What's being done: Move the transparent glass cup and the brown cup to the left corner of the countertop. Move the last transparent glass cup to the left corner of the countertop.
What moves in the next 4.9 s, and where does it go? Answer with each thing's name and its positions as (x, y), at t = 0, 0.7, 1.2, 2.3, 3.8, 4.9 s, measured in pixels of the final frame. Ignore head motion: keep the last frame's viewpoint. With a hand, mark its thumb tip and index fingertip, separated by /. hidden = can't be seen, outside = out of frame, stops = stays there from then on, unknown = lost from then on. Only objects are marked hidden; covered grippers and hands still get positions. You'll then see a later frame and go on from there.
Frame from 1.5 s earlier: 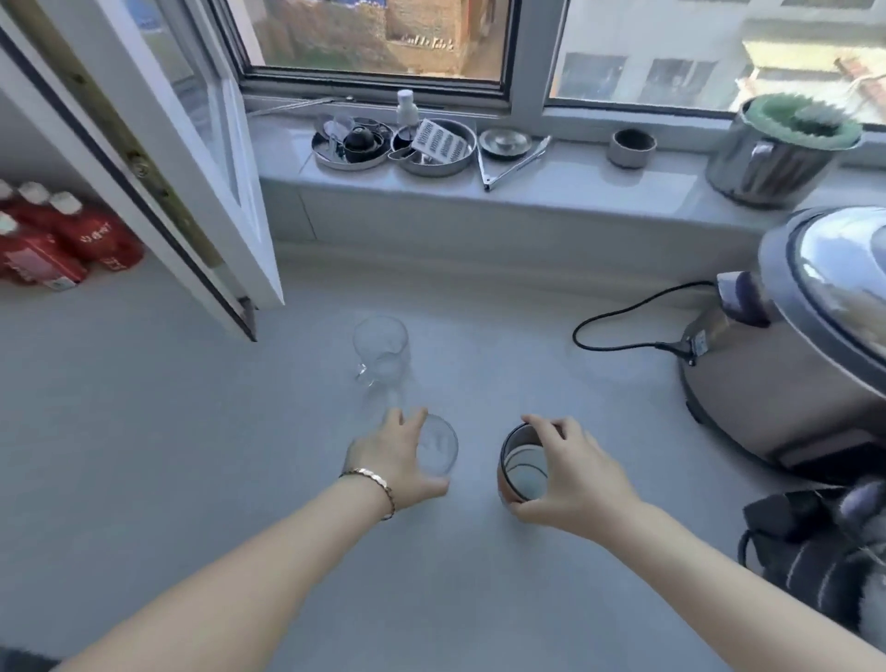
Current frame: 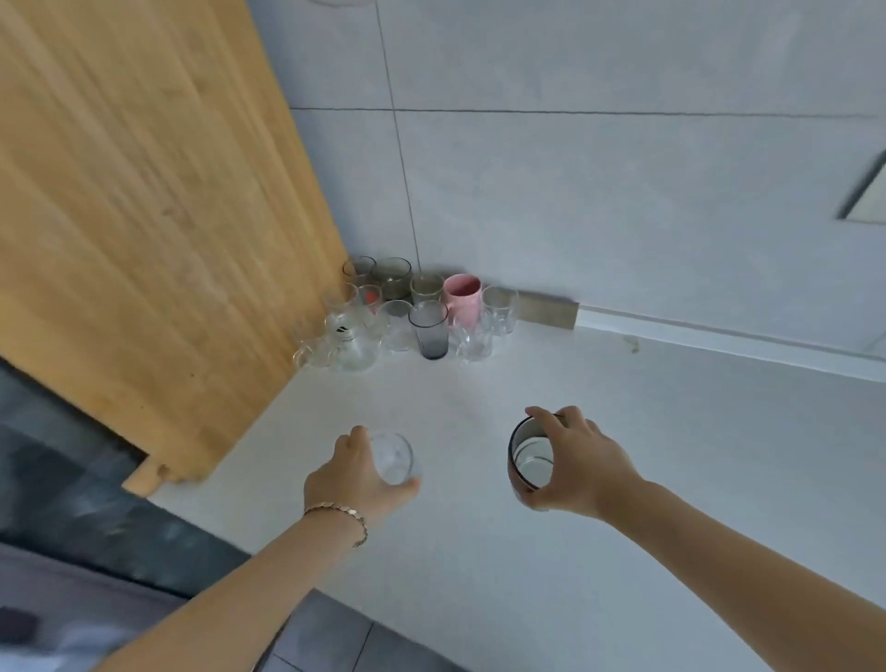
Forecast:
clear glass cup: (389, 459) (385, 360) (385, 367) (379, 362) stops
brown cup with orange band: (534, 454) (422, 377) (424, 365) (421, 358) stops
left hand: (424, 472)/(370, 440) (398, 362)/(381, 334) (373, 374)/(406, 341) (569, 501)/(576, 495) unknown
right hand: (513, 487)/(522, 403) (397, 388)/(425, 341) (394, 371)/(449, 339) (648, 600)/(667, 591) unknown

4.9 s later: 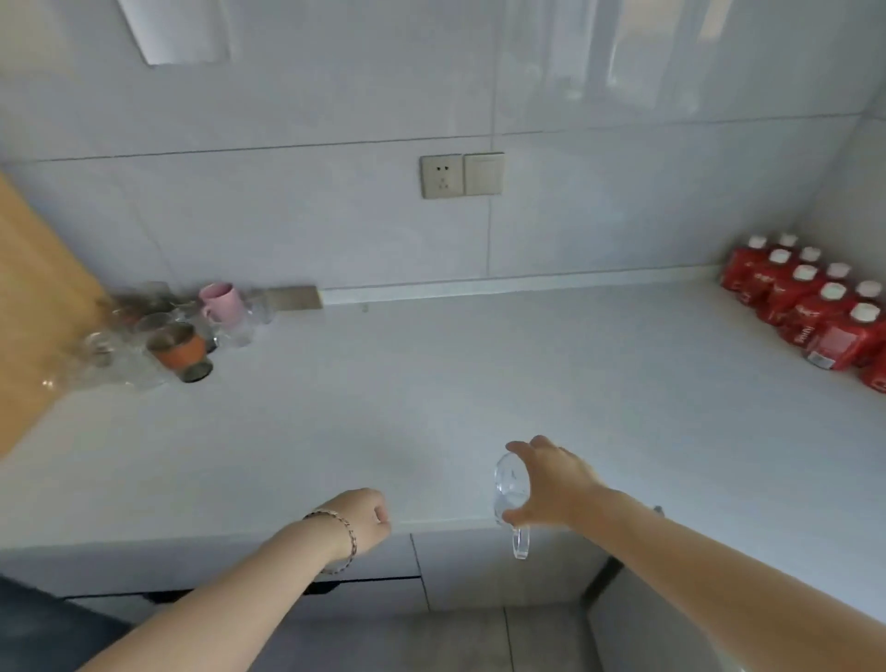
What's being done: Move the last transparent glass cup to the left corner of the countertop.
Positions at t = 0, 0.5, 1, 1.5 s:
clear glass cup with handle: (514, 493) (276, 408) (208, 344) (216, 345)
left hand: (389, 516)/(391, 518) (117, 491)/(118, 497) (78, 402)/(82, 410) (88, 381)/(100, 388)
right hand: (498, 512)/(502, 440) (255, 426)/(275, 369) (190, 356)/(218, 332) (195, 357)/(239, 332)

